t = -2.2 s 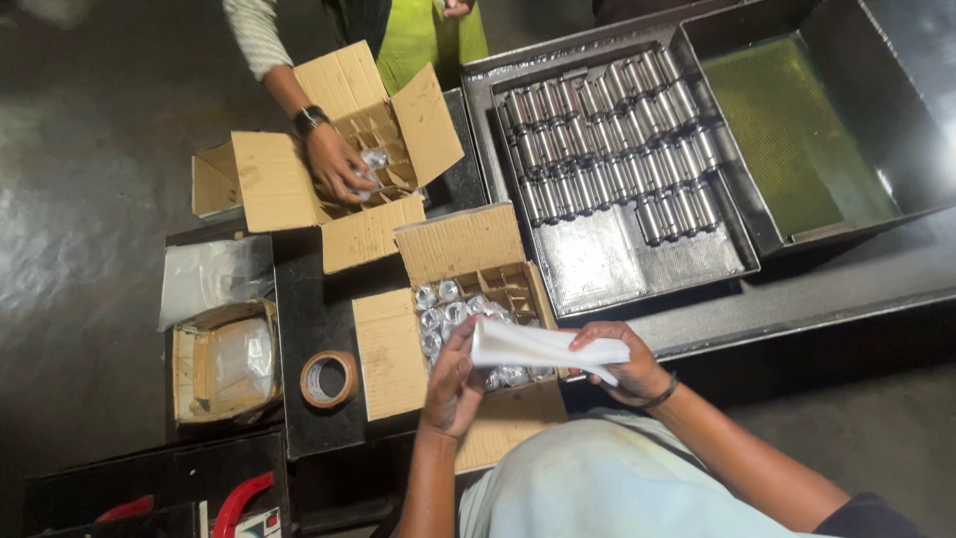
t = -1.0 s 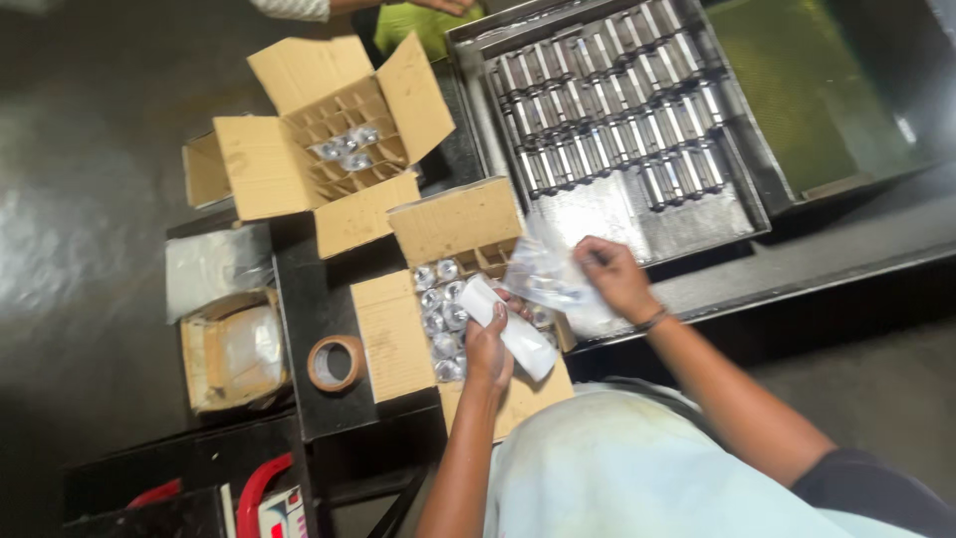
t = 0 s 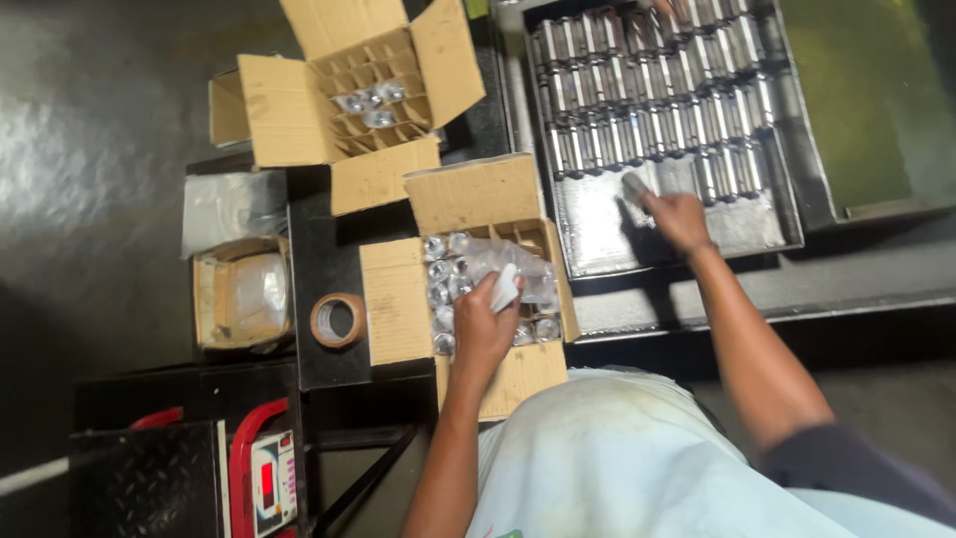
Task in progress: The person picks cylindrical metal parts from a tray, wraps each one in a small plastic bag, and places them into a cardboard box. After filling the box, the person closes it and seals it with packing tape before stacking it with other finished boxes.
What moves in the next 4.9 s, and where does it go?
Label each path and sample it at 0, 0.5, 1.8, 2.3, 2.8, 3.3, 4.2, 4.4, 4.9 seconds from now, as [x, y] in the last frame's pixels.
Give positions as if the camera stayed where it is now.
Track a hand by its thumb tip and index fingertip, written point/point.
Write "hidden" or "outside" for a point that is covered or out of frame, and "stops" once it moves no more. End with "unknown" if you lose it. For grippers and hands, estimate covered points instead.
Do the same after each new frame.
folded white stack of plastic bags: [505, 287] [490, 319] [525, 287] [505, 294] [528, 316] [478, 340] [510, 322] [515, 314] [542, 271]
shiny metal cylinder: [638, 191] [545, 317] [482, 235] stops
shiny metal cylinder: [707, 175] [707, 175] [707, 175] [672, 190] [547, 278] [575, 249] [506, 233] stops
small clear plastic bag: [511, 266] [535, 310] [482, 235] stops
small clear plastic bag: hidden hidden [566, 298] [531, 293] [496, 248] [552, 238] [506, 233] stops
left hand: [523, 279]/[512, 286] [497, 288]/[505, 289] [538, 289]/[535, 285] [521, 280]/[512, 285] [532, 316]/[538, 300] [468, 293]/[474, 303] [521, 295]/[521, 285] [510, 290]/[516, 280] [559, 281]/[552, 274]
right hand: [637, 199]/[642, 221] [547, 299]/[533, 292] [581, 287]/[585, 228] [659, 207]/[679, 223] [575, 286]/[573, 295] [571, 261]/[573, 228] [530, 262]/[516, 235] [530, 300]/[536, 289] [580, 306]/[582, 273]

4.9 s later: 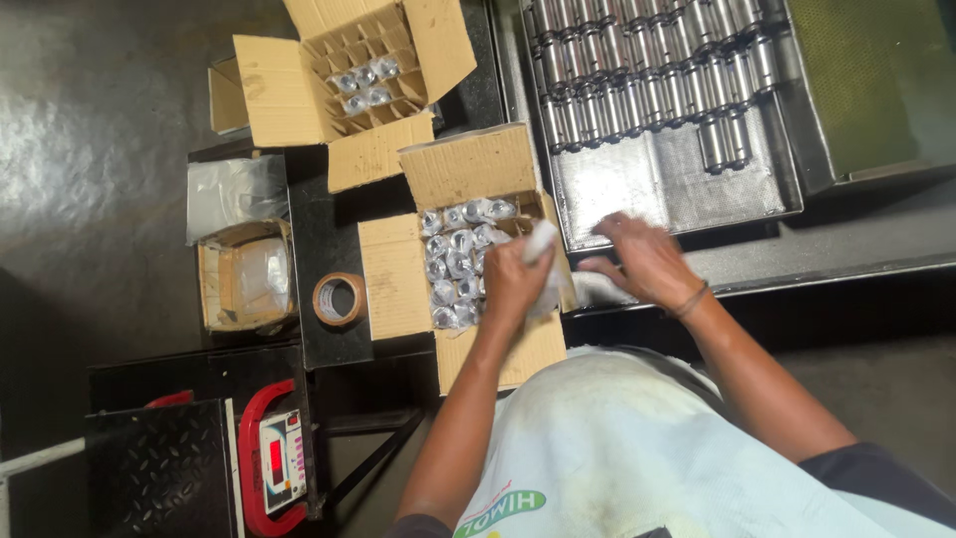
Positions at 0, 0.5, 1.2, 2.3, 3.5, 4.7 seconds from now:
folded white stack of plastic bags: [539, 247] [506, 268] [538, 268] [513, 304] [512, 264] [465, 290]
shiny metal cylinder: [713, 145] [708, 140] [562, 260] [504, 231] stops
shiny metal cylinder: [736, 140] [736, 140] [736, 140] [736, 140] [709, 144] [549, 275]
small clear plastic bag: [556, 281] [540, 258] [544, 263] [504, 231] stops
small clear plastic bag: hidden hidden hidden hidden [542, 249] [471, 258]
left hand: [556, 255]/[549, 249] [524, 268]/[511, 281] [543, 277]/[547, 271] [495, 275]/[512, 261] [534, 263]/[521, 274] [475, 277]/[479, 277]
right hand: [578, 280]/[579, 247] [684, 159]/[726, 145] [564, 272]/[559, 250] [519, 277]/[524, 266] [681, 172]/[715, 155] [579, 261]/[566, 257]

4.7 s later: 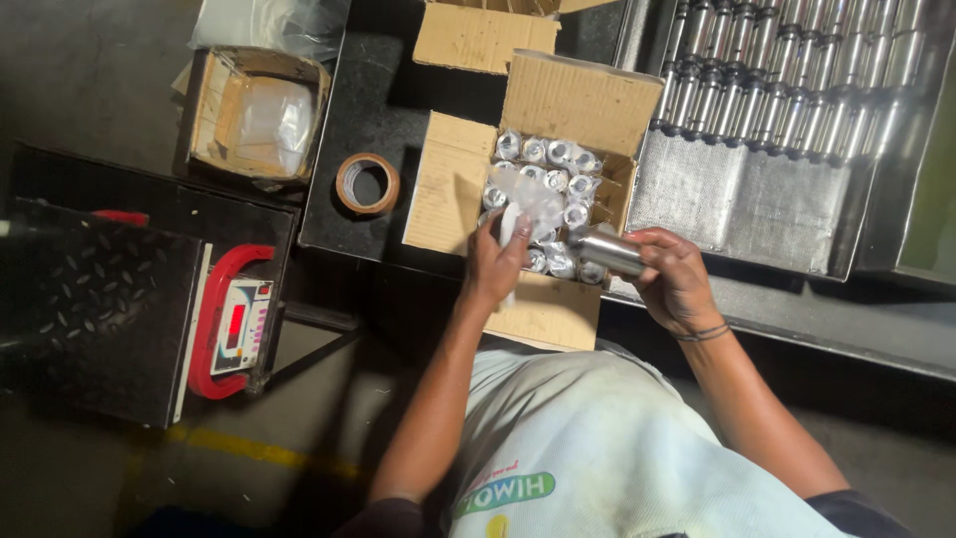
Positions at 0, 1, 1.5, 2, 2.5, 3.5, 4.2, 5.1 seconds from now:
folded white stack of plastic bags: [509, 232] [495, 279] [515, 284] [591, 248] [540, 251] [562, 280] [505, 301] [584, 233]
shiny metal cylinder: [612, 253] [571, 259] [561, 266] stops
shiny metal cylinder: [729, 109] [729, 109] [729, 109] [729, 109] [708, 114] [621, 256] [597, 229] hidden
small clear plastic bag: [530, 202] [571, 259] [561, 266] stops
small clear plastic bag: hidden hidden hidden [600, 275] [569, 236] [582, 233] [591, 231] hidden
left hand: [528, 223]/[528, 224] [506, 231]/[506, 246] [525, 250]/[527, 238] [615, 256]/[605, 254] [565, 241]/[551, 255] [580, 280]/[588, 273] [511, 251]/[512, 259] [605, 240]/[592, 247]
right hand: [640, 249]/[627, 240] [576, 265]/[583, 240] [564, 245]/[577, 241] [612, 273]/[608, 233] [694, 141]/[709, 93] [613, 285]/[625, 273] [584, 242]/[579, 227] [608, 263]/[616, 231]

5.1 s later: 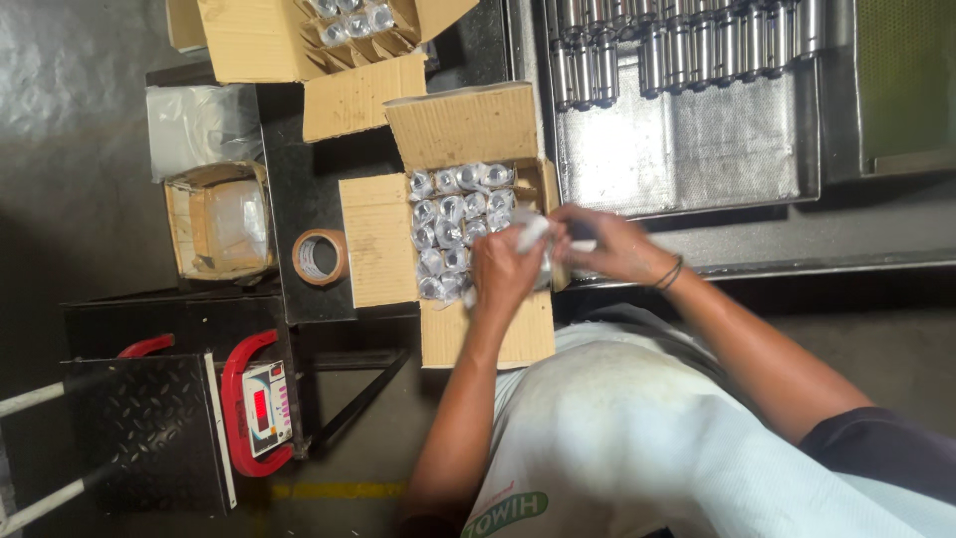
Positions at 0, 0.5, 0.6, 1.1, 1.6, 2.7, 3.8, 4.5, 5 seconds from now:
folded white stack of plastic bags: [530, 235] [472, 266] [480, 266] [504, 286] [488, 310] [482, 253] [482, 295] [429, 321] [428, 309]
shiny metal cylinder: [606, 70] [602, 70] [602, 70] [524, 228] [540, 193] [527, 197] [527, 197] [530, 194] [533, 192]
shiny metal cylinder: [584, 73] [584, 73] [584, 73] [584, 73] [584, 73] [584, 73] [529, 245] [526, 166] [529, 164]
small clear plastic bag: [550, 251] [497, 222] [502, 223] [515, 263] [547, 194] [527, 197] [527, 197] [530, 194] [533, 192]
small clear plastic bag: hidden hidden hidden hidden hidden [510, 232] [525, 249] [531, 165] [542, 159]
left hand: [550, 236]/[545, 244] [494, 253]/[492, 269] [499, 252]/[499, 262] [521, 256]/[530, 265] [483, 267]/[490, 271] [500, 250]/[497, 248] [469, 245]/[480, 256] [437, 317]/[431, 323] [461, 319]/[436, 295]
right hand: [559, 259]/[559, 224] [580, 86]/[606, 93] [584, 92]/[598, 112] [543, 244]/[537, 222] [536, 209]/[533, 174] [558, 198]/[561, 144] [542, 243]/[536, 221] [502, 164]/[532, 157] [568, 197]/[577, 212]

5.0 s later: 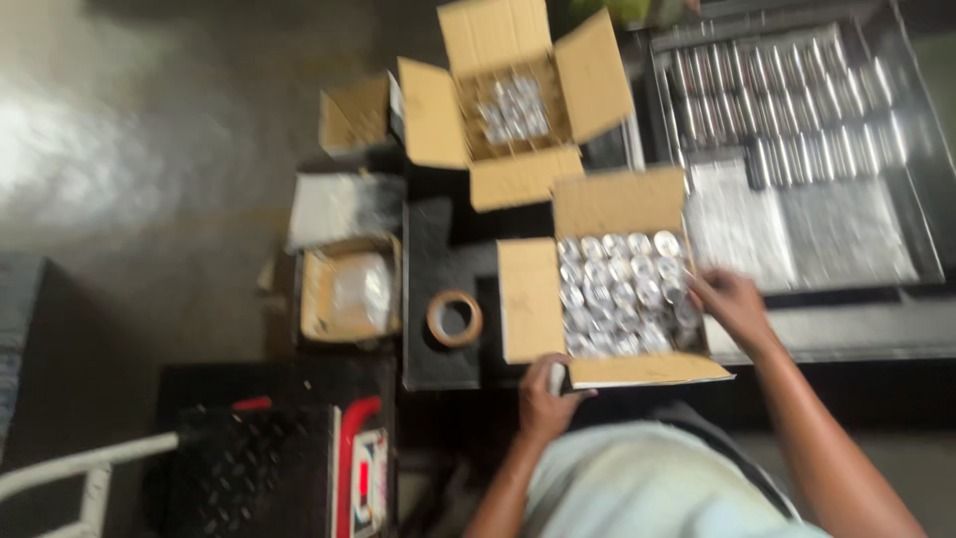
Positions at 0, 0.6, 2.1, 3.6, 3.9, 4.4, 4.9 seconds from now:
cardboard box with dividers and white outside: [624, 294] [601, 330] [602, 351] stops
roll of brown packing tape: [454, 318] [454, 318] [454, 318] [587, 289] [607, 335] [602, 337] [639, 318]
folded white stack of plastic bags: [556, 380] [529, 366] [544, 354] [626, 368] [586, 389] [577, 386] [587, 383]
shiny metal cylinder: [614, 245] [598, 295] hidden hidden hidden hidden hidden
shiny metal cylinder: [639, 244] [623, 297] hidden hidden hidden hidden hidden
shiny metal cylinder: [642, 267] [624, 320] hidden hidden hidden hidden hidden
shiny metal cylinder: [669, 267] [651, 324] hidden hidden hidden hidden hidden
shiny metal cylinder: [666, 244] [650, 300] hidden hidden hidden hidden hidden
small clear plastic bag: [614, 245] [598, 295] hidden hidden hidden hidden hidden
small clear plastic bag: [639, 244] [623, 297] hidden hidden hidden hidden hidden
small clear plastic bag: [642, 267] [624, 320] hidden hidden hidden hidden hidden
small clear plastic bag: [669, 267] [651, 324] hidden hidden hidden hidden hidden
small clear plastic bag: [666, 244] [649, 300] hidden hidden hidden hidden hidden
left hand: [590, 391]/[565, 365] [554, 360]/[522, 348] [567, 336]/[563, 297] [626, 368]/[615, 345] [623, 372]/[616, 366] [637, 372]/[610, 344] [640, 369]/[596, 328]
right hand: [684, 280]/[689, 296] [655, 372]/[669, 368] [713, 342]/[710, 313] [615, 304]/[600, 289] [640, 351]/[641, 311] [621, 319]/[603, 297] [611, 265]/[615, 259]

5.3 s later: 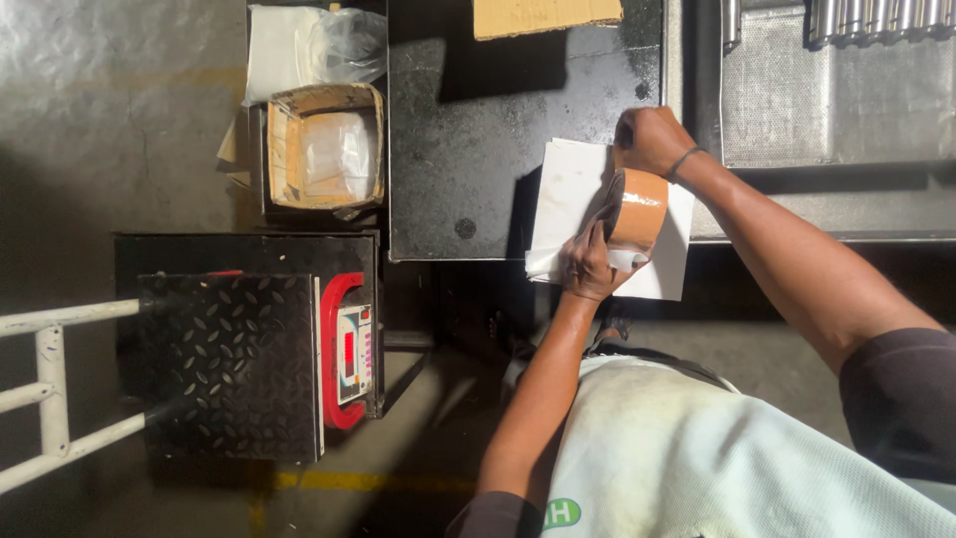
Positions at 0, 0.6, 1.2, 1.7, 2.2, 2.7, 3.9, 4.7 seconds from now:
roll of brown packing tape: [635, 211] [618, 202] [612, 207] [607, 312] [582, 313] [565, 314] [542, 330] [580, 359]
folded white stack of plastic bags: [583, 263] [583, 261] [577, 265] [596, 345] [568, 334] [549, 327] [520, 365] [565, 363]
left hand: [648, 252]/[606, 211] [644, 239]/[589, 222] [633, 245]/[578, 221] [628, 340]/[618, 324] [580, 295]/[573, 272] [577, 302]/[561, 307] [541, 363]/[531, 350] [605, 370]/[587, 354]
right hand: [622, 150]/[619, 141] [600, 125]/[602, 112] [594, 166]/[610, 152] [550, 168]/[572, 157] [548, 166]/[562, 149] [574, 319]/[566, 320] [548, 354]/[563, 311] [635, 137]/[639, 117]

